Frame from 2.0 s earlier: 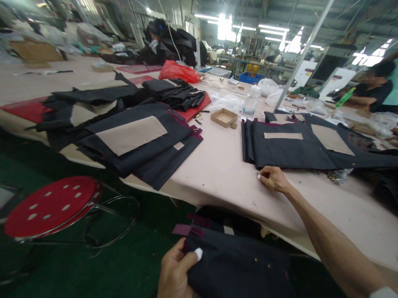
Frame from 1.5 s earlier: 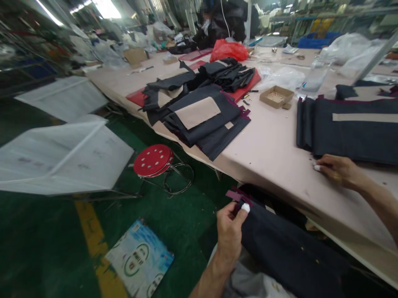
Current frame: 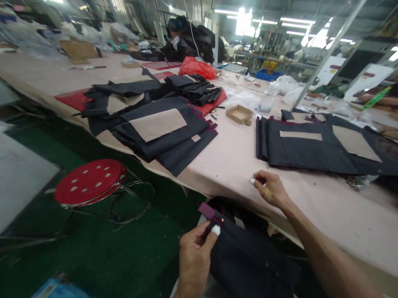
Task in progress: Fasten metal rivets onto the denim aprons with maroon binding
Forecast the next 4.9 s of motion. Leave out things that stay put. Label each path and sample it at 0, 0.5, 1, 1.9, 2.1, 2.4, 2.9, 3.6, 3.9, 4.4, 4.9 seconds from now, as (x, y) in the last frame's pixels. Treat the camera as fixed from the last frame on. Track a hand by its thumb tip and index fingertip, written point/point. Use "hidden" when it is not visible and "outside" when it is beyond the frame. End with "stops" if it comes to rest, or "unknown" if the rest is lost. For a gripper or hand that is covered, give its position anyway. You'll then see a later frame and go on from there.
dark denim apron with maroon binding: (249, 261) (247, 257) (254, 274) outside outside outside outside (258, 297) (257, 297) (244, 259) (257, 289)
left hand: (221, 233)/(219, 224) (217, 231)/(214, 220) (217, 238)/(217, 229) (220, 247)/(220, 234) (220, 246)/(222, 240) (221, 249)/(222, 240) (224, 250)/(222, 238) (224, 243)/(221, 237) (226, 243)/(223, 240) (220, 241)/(220, 242) (224, 241)/(223, 239)
right hand: (254, 184)/(254, 185) (266, 167)/(266, 168) (270, 172)/(272, 173) (229, 235)/(228, 236) (230, 242)/(228, 244) (229, 242)/(229, 244) (230, 242)/(233, 243) (226, 240)/(227, 239) (226, 241)/(227, 240) (227, 243)/(224, 246) (232, 244)/(231, 244)

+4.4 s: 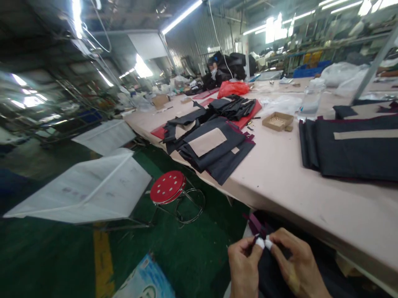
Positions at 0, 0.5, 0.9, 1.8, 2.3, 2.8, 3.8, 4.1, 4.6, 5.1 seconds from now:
dark denim apron with maroon binding: (292, 265) outside outside outside outside outside outside outside outside outside
left hand: (265, 240)/(265, 242) (268, 240)/(268, 240) (271, 247)/(267, 242) (270, 245)/(267, 246) (269, 250)/(264, 247) (272, 253)/(265, 247) (259, 244)/(254, 251) (260, 242)/(257, 250) (264, 245)/(258, 255) (271, 249)/(269, 253)
right hand: (272, 244)/(269, 246) (278, 247)/(277, 246) (283, 244)/(282, 245) (277, 250)/(276, 253) (282, 252)/(279, 248) (286, 247)/(281, 242) (279, 248)/(274, 249) (278, 264)/(273, 263) (276, 259)/(273, 259) (275, 253)/(277, 254)

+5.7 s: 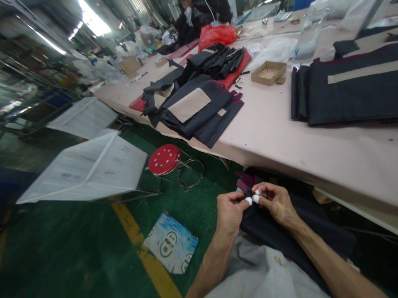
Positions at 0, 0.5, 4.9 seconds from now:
dark denim apron with maroon binding: (291, 234) (293, 235) (312, 180)
left hand: (252, 203)/(250, 204) (252, 203)/(250, 196) (278, 168)/(275, 139)
right hand: (256, 199)/(259, 197) (258, 200)/(255, 191) (372, 170)/(369, 149)

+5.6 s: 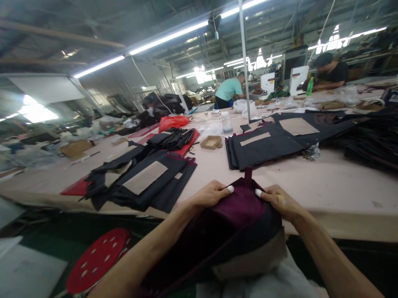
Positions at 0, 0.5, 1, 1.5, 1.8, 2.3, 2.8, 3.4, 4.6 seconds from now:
dark denim apron with maroon binding: (224, 236) (241, 221) (248, 196) (248, 191) (248, 196) (241, 210) (240, 217) stops
left hand: (235, 191)/(221, 201) (244, 184)/(243, 181) (247, 185)/(256, 178) (246, 185)/(254, 176) (246, 186)/(255, 178) (250, 189)/(256, 184) (250, 191)/(256, 186) (250, 189)/(255, 186) (248, 188)/(252, 186)
right hand: (258, 195)/(267, 206) (266, 185)/(269, 188) (268, 170)/(269, 173) (276, 151)/(272, 153) (278, 156)/(275, 157) (278, 159)/(279, 159) (268, 164)/(269, 165) (258, 182)/(257, 182) (257, 183)/(256, 184)

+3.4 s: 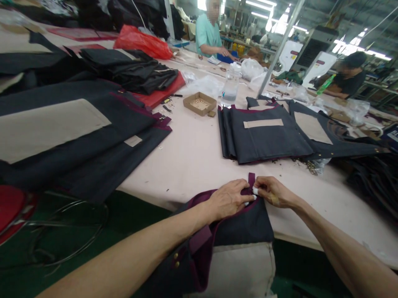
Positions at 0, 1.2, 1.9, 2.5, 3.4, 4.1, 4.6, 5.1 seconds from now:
dark denim apron with maroon binding: (225, 242) (223, 240) (223, 242) (221, 243) (220, 239) (219, 241) (218, 251) (221, 250)
left hand: (249, 203)/(256, 199) (247, 201)/(252, 198) (247, 202)/(254, 200) (247, 200)/(254, 197) (247, 198)/(251, 196) (244, 204)/(249, 201) stops
right hand: (262, 193)/(259, 193) (258, 193)/(257, 194) (260, 198)/(260, 198) (259, 193)/(260, 194) (255, 189)/(259, 185) (255, 194)/(257, 189) (255, 199)/(259, 193) (288, 181)/(290, 179)

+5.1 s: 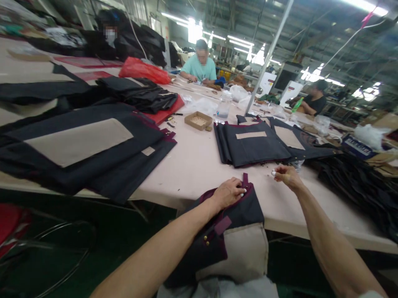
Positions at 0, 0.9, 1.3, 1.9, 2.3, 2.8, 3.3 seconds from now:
left hand: (242, 195)/(246, 194) (243, 194)/(247, 193) (244, 194)/(247, 193) (241, 192)/(243, 192) (241, 194)/(238, 194) stops
right hand: (273, 175)/(274, 175) (270, 178)/(272, 179) (251, 187)/(251, 188) (250, 184)/(251, 183) (245, 163)/(245, 156) (243, 163)/(246, 152) (258, 198)/(258, 198)

